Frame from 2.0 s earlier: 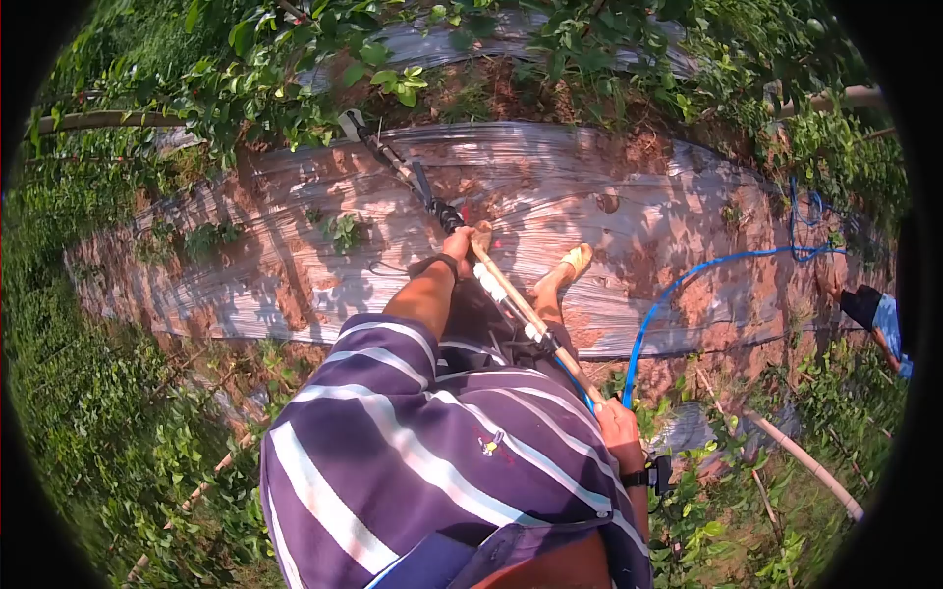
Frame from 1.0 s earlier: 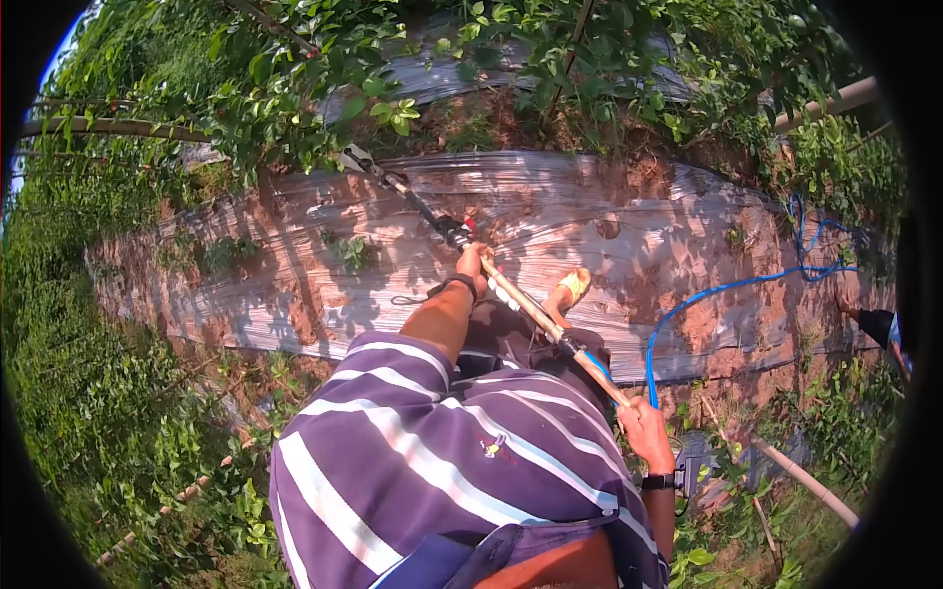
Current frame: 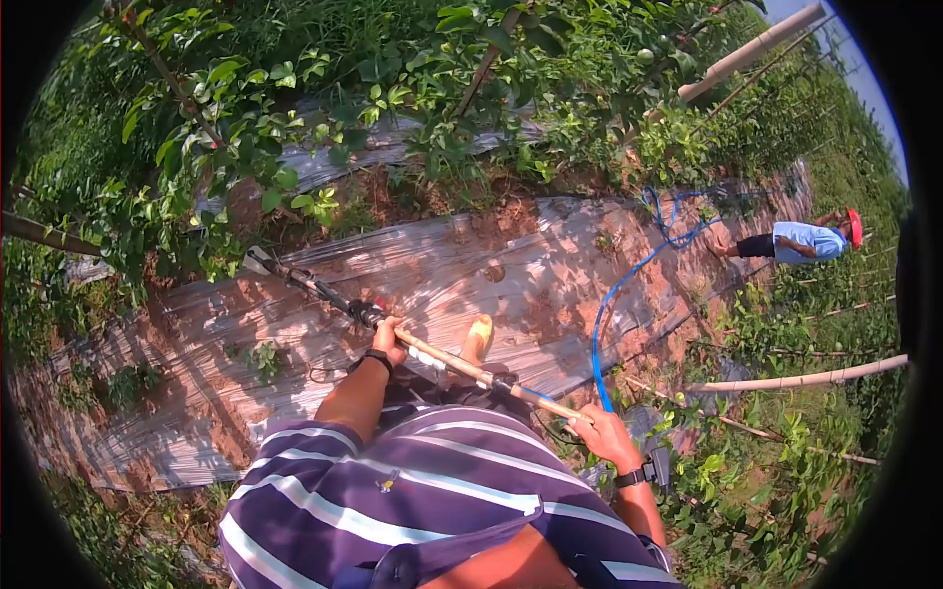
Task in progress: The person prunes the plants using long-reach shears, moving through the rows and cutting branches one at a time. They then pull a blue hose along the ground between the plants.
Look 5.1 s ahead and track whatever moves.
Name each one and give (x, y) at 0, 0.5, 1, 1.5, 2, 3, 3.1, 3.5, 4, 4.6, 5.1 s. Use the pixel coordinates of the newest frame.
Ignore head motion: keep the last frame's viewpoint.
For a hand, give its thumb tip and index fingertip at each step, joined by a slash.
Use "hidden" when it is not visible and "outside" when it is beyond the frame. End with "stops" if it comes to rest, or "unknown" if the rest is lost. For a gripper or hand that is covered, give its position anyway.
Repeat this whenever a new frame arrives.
long wooden-handled pole tool: (405, 337) (424, 341) (422, 345) (433, 343) (435, 349) (352, 377) (346, 384) (308, 401) (225, 387) (204, 387) (197, 408)
blue hose: (619, 284) (635, 277) (606, 282) (604, 286) (614, 288) (589, 339) (588, 349) (593, 382) (420, 430) (294, 404) (382, 420)
left hand: (399, 318)/(398, 323) (405, 320)/(411, 323) (407, 329)/(409, 329) (415, 327)/(410, 333) (402, 336)/(389, 341) (349, 351)/(350, 351) (343, 356)/(343, 355) (304, 369)/(304, 368) (236, 363)/(239, 364) (218, 367)/(222, 369) (207, 402)/(213, 402)
right hand: (574, 422)/(583, 423) (581, 419)/(586, 421) (575, 418)/(577, 425) (578, 405)/(577, 422) (582, 391)/(581, 412) (532, 417)/(544, 423) (527, 418)/(542, 425) (493, 443)/(508, 444) (353, 478)/(370, 479) (287, 490)/(300, 492) (300, 495)/(320, 493)

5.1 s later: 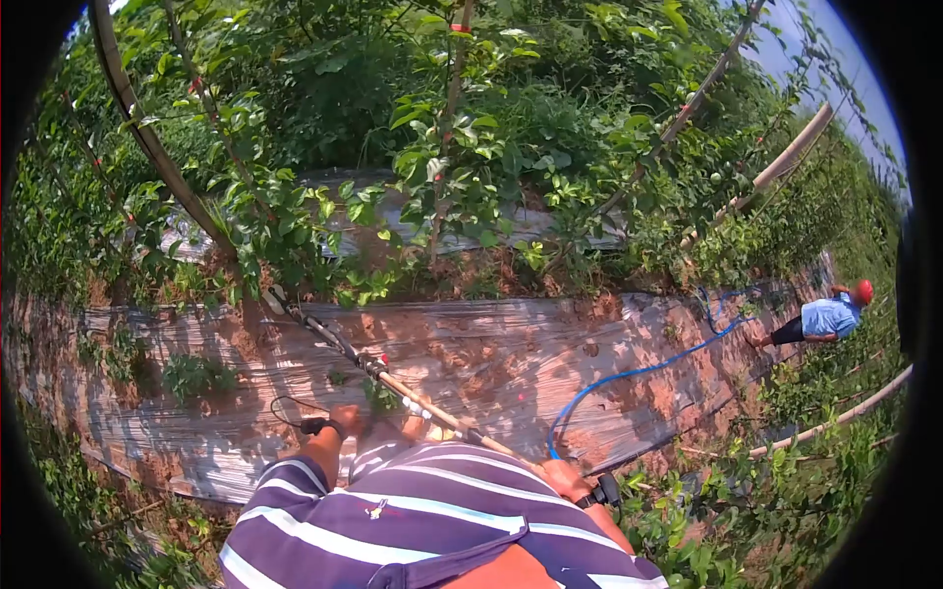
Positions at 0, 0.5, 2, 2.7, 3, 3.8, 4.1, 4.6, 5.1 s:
long wooden-handled pole tool: (404, 392) (444, 418) (392, 395) (385, 393) (377, 381) (364, 379) (374, 380) (388, 394) (391, 399)
blue hose: (634, 374) (677, 395) (569, 369) (582, 372) (568, 369) (544, 366) (577, 355) (633, 366) (630, 368)
left hand: (357, 405)/(360, 408) (365, 407)/(365, 410) (384, 383)/(385, 387) (379, 380)/(379, 385) (376, 362)/(380, 367) (369, 366)/(377, 371) (374, 367)/(379, 370) (371, 371)/(369, 370) (372, 373)/(371, 373)
right hand: (529, 468)/(535, 472) (527, 479)/(532, 481) (515, 492)/(520, 505) (522, 483)/(525, 498) (509, 486)/(518, 491) (490, 480)/(501, 485) (492, 480)/(505, 482) (491, 484)/(502, 491) (491, 488)/(500, 495)

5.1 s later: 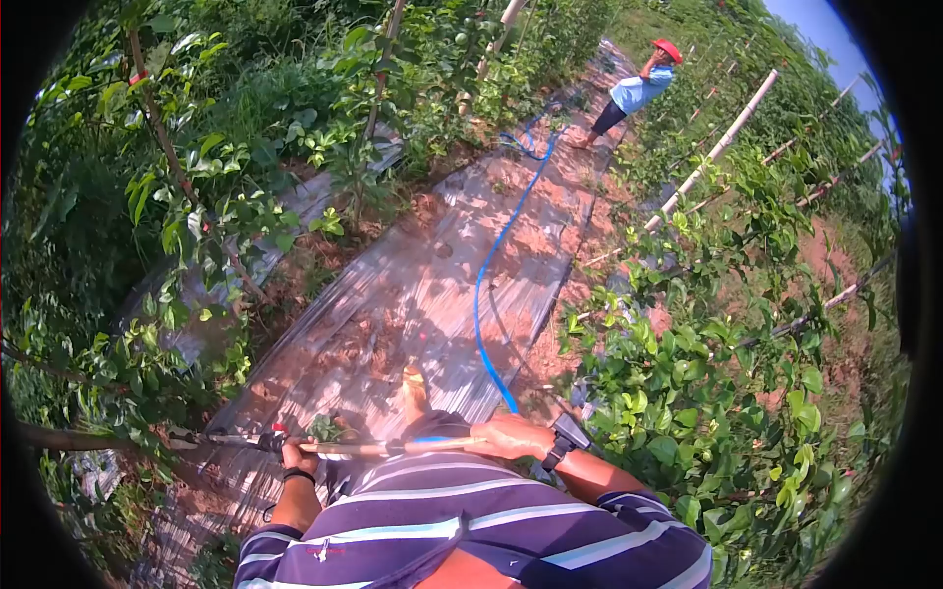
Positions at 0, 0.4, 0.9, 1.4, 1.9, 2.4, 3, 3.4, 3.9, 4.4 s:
long wooden-handled pole tool: (332, 449) (311, 452) (326, 448) (336, 448) (312, 449) (308, 456) (310, 463) (308, 464) (311, 460) (317, 452)
blue hose: (489, 258) (437, 296) (438, 302) (448, 296) (430, 304) (411, 324) (419, 328) (416, 327) (417, 320) (421, 310)
left hand: (300, 437)/(300, 437) (302, 439)/(302, 441) (321, 441)/(323, 446) (325, 443)/(328, 450) (303, 433)/(305, 434) (308, 441)/(309, 438) (307, 446)/(307, 447) (306, 447)/(305, 450) (309, 445)/(309, 447) (312, 441)/(311, 442)
right hand: (472, 448)/(483, 444) (477, 445)/(482, 444) (479, 420)/(492, 430) (486, 405)/(498, 420) (472, 425)/(487, 422) (467, 443)/(478, 435) (477, 454)/(484, 450) (473, 455)/(482, 451) (475, 449)/(482, 445) (478, 438)/(485, 436)

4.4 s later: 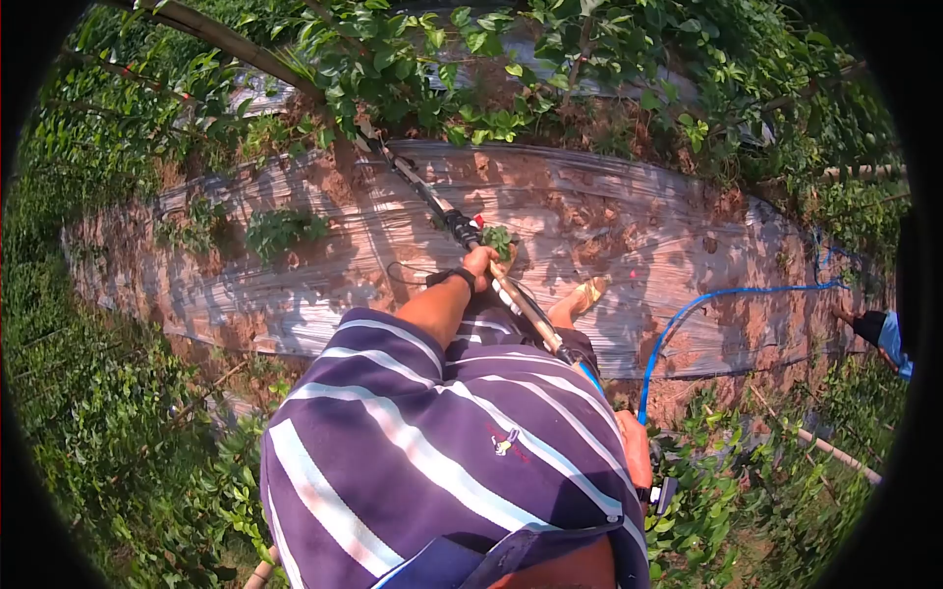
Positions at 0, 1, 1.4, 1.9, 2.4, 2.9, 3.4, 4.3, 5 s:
long wooden-handled pole tool: (497, 271) (530, 279) (537, 276) (457, 269) (363, 231) (300, 189) (247, 205) (234, 228) (260, 237)
blue hose: (707, 296) (731, 296) (733, 306) (707, 332) (719, 360) (659, 236) (363, 210) (306, 234) (376, 241)
left hand: (495, 252)/(494, 252) (509, 251)/(497, 253) (524, 257)/(522, 259) (461, 245)/(462, 248) (373, 209)/(376, 213) (306, 179)/(308, 183) (261, 195)/(263, 197) (250, 216)/(256, 218) (273, 225)/(280, 228)
right hand: (612, 422)/(615, 425) (651, 392)/(637, 413) (667, 393)/(666, 407) (628, 375)/(635, 384) (540, 294)/(554, 299) (463, 222)/(474, 228) (318, 276)/(328, 284) (271, 326)/(280, 333) (312, 344)/(319, 355)

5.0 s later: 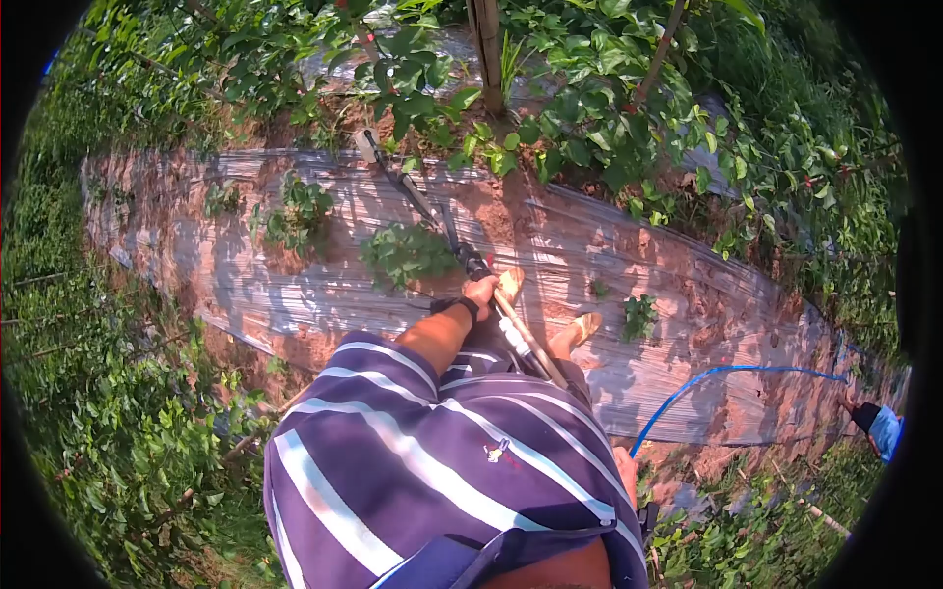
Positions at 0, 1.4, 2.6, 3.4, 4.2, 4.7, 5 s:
long wooden-handled pole tool: (497, 296) (490, 292) (471, 311) (448, 299) (466, 324) (488, 337) (489, 334)
blue hose: (719, 370) (716, 380) (696, 416) (681, 391) (690, 403) (700, 408) (704, 407)
left hand: (497, 277)/(500, 281) (496, 270)/(499, 273) (476, 284)/(477, 285) (455, 276)/(460, 280) (467, 302)/(472, 303) (490, 318)/(483, 317) (486, 310)/(479, 313)
right hand: (611, 450)/(607, 457) (609, 449)/(611, 456) (573, 475)/(580, 473) (553, 485)/(561, 490) (555, 484)/(555, 493) (586, 483)/(574, 497) (587, 479)/(577, 494)

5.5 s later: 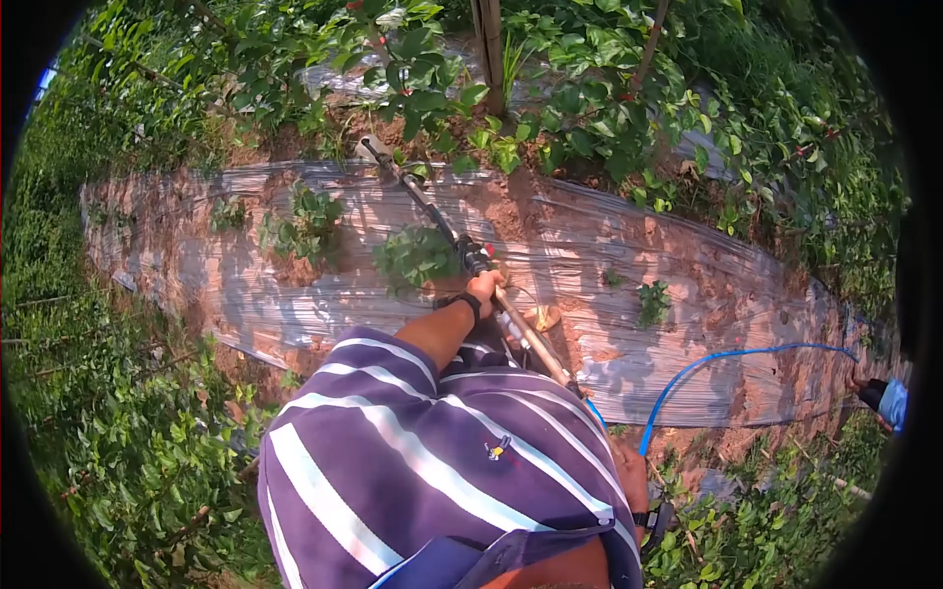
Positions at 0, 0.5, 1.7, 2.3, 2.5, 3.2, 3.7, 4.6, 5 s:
long wooden-handled pole tool: (500, 294) (486, 286) (489, 301) (514, 314) (524, 320) (505, 310) (430, 277) (362, 272) (362, 283)
blue hose: (722, 355) (704, 333) (711, 356) (720, 359) (731, 363) (738, 364) (705, 355) (699, 418) (710, 439)
left hand: (500, 276)/(499, 278) (495, 274)/(494, 278) (491, 283)/(493, 284) (515, 298)/(511, 298) (520, 303)/(515, 304) (496, 289)/(497, 290) (433, 256)/(432, 259) (365, 201)/(366, 204) unknown
right hand: (609, 450)/(611, 455) (594, 449)/(597, 448) (592, 466)/(592, 459) (608, 458)/(607, 468) (620, 452)/(613, 467) (628, 437)/(628, 445) (564, 418)/(577, 423) (464, 381)/(482, 381) (479, 377)/(488, 373)

